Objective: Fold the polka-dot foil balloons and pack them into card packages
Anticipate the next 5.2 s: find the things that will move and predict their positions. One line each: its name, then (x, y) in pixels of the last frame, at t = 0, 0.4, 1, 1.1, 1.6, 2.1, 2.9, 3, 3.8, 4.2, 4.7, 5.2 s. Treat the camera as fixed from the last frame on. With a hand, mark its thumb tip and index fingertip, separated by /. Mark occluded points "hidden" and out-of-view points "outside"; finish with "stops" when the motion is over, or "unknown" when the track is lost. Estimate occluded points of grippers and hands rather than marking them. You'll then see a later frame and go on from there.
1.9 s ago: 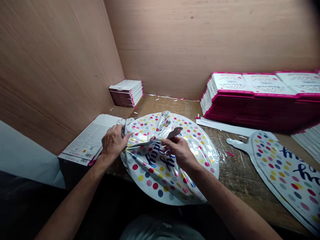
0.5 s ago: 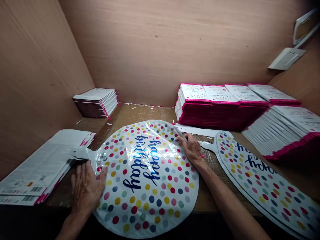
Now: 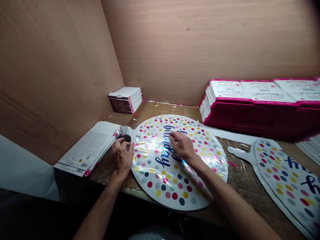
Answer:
polka-dot foil birthday balloon: (175, 157) (180, 155) (179, 155) (181, 154) (183, 159) (184, 157) (203, 147) (202, 147) (192, 145) (190, 128) (188, 132) (197, 141)
left hand: (133, 144)/(131, 147) (136, 144)/(136, 147) (132, 138)/(130, 141) (132, 140)/(128, 140) (170, 181)/(164, 181) (170, 205)/(165, 214) (202, 147)/(191, 163) (206, 145)/(195, 163) (175, 156)/(179, 151) (167, 135)/(167, 136) (175, 140)/(171, 131) (174, 136)/(168, 130)

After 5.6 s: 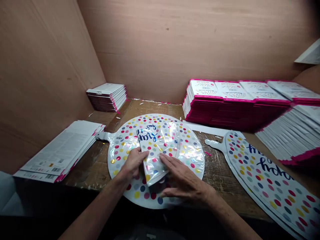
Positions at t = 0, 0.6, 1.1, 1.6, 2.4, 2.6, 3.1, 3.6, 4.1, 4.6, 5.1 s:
polka-dot foil birthday balloon: (159, 150) (149, 147) (152, 139) (150, 157) (150, 145) (150, 145) (152, 152) (158, 174) (161, 173) (171, 179) (156, 165)
white and pink card package: hidden hidden hidden (59, 149) (59, 149) (59, 149) (59, 149) (61, 152) (66, 145) (142, 147) (136, 136)
left hand: (154, 152)/(152, 150) (137, 157)/(139, 152) (136, 143)/(134, 148) (133, 158)/(147, 155) (142, 150)/(142, 149) (142, 146)/(137, 142) (143, 145)/(136, 140) (98, 146)/(94, 143) (74, 146)/(77, 149) (141, 158)/(139, 153) (137, 152)/(138, 156)
right hand: (160, 192)/(158, 157) (164, 147)/(161, 151) (142, 149)/(141, 147) (160, 173)/(149, 167) (159, 143)/(163, 150) (158, 139)/(162, 147) (151, 142)/(153, 141) (154, 157)/(162, 162) (159, 157)/(164, 162) (166, 163)/(175, 168) (156, 152)/(159, 138)

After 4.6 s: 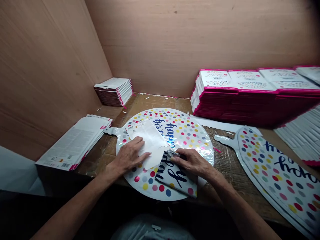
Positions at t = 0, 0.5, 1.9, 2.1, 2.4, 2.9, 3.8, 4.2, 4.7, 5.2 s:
polka-dot foil birthday balloon: (176, 173) (161, 159) hidden hidden hidden hidden hidden hidden hidden hidden
white and pink card package: (147, 141) (142, 131) (158, 140) (154, 140) (168, 153) (174, 160) (181, 165) (180, 164) (177, 163) (183, 169)
left hand: (146, 152)/(144, 147) (143, 146)/(144, 149) (144, 143)/(171, 143) (139, 139)/(163, 141) (151, 142)/(146, 146) (175, 160)/(177, 151) (181, 166)/(182, 156) (182, 164)/(183, 154) (171, 198)/(173, 192) (171, 177)/(163, 175)
right hand: (172, 157)/(181, 163) (161, 146)/(165, 132) unknown

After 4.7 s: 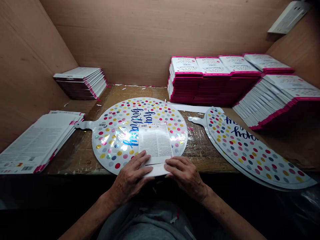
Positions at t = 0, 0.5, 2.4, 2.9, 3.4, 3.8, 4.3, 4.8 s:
polka-dot foil birthday balloon: (138, 132) (138, 132) (138, 132) (146, 135) (140, 135) (141, 136) (143, 133) (145, 136)
white and pink card package: (155, 145) (161, 150) (73, 73) stops
left hand: (150, 175)/(152, 170) (150, 159)/(143, 158) (60, 73)/(65, 80) (97, 149)/(96, 158) (89, 138)/(85, 147) (94, 127)/(93, 125) (126, 166)/(122, 167) (136, 167)/(119, 180)
right hand: (167, 173)/(166, 168) (165, 183)/(169, 160) unknown

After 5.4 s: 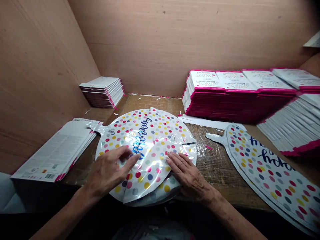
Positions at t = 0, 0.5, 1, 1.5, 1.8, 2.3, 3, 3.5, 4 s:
polka-dot foil birthday balloon: (158, 153) (165, 130) (165, 129) (168, 133) (167, 137) (149, 147) (145, 141) (145, 152) (150, 138)
left hand: (141, 157)/(134, 161) (138, 133)/(143, 137) (147, 129)/(145, 122) (156, 132)/(151, 123) (156, 142)/(156, 128) (130, 160)/(135, 156) (129, 142)/(125, 139) (127, 147)/(140, 143) (137, 137)/(137, 138)
right hand: (177, 176)/(167, 159) (173, 126)/(181, 130) (186, 133)/(189, 139) (175, 147)/(172, 145) (167, 162)/(165, 158) (163, 160)/(155, 151) (156, 137)/(159, 133) (145, 169)/(137, 166) (158, 133)/(162, 138)

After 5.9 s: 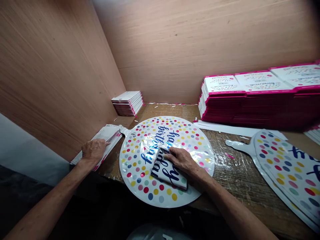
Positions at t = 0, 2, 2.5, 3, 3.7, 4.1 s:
polka-dot foil birthday balloon: (169, 170) (163, 158) (163, 166) hidden hidden hidden
white and pink card package: hidden (151, 134) (149, 132) (157, 141) (184, 161) (185, 161)
right hand: (166, 155)/(173, 159) (163, 168)/(165, 148) (163, 170)/(156, 157) (159, 170)/(152, 156) (187, 178)/(185, 178) (180, 175)/(183, 175)

